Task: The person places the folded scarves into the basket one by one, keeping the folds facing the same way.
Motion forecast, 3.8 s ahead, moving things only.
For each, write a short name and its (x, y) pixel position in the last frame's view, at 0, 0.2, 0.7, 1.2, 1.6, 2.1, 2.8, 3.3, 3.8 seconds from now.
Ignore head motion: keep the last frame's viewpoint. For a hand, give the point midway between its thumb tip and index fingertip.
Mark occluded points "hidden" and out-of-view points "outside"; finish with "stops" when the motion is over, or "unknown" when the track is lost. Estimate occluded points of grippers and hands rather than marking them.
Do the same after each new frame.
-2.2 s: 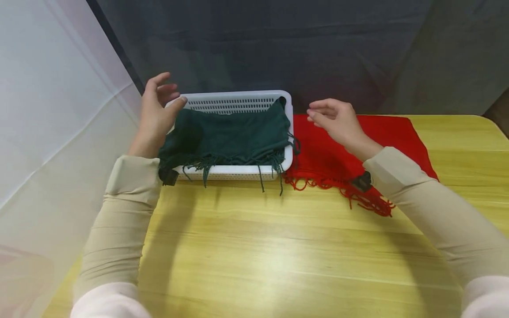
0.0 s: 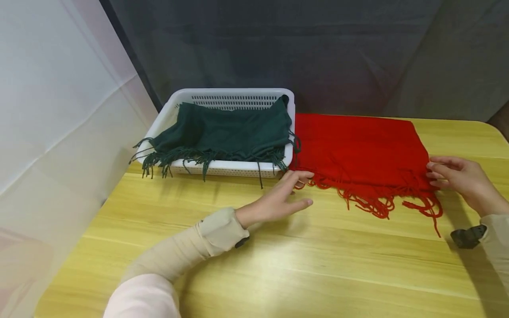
red fringed scarf: (358, 153) (358, 153) (358, 153) (358, 153) (361, 152) (360, 152) (362, 159) (365, 170) (363, 187)
left hand: (301, 188) (303, 184) (299, 169) (294, 163) (291, 160) (293, 159) (292, 166) (290, 185) (283, 205)
right hand: (415, 163) (415, 165) (415, 167) (413, 169) (409, 174) (411, 176) (416, 183) (423, 199) (427, 222)

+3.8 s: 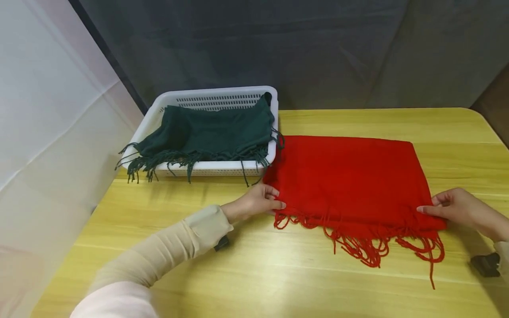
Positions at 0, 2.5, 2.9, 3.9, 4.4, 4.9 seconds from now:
red fringed scarf: (348, 180) (338, 232) (339, 232) (342, 232) stops
left hand: (271, 202) (235, 209) (250, 212) (260, 210) (256, 204) (256, 199)
right hand: (411, 210) (415, 228) (408, 227) unknown

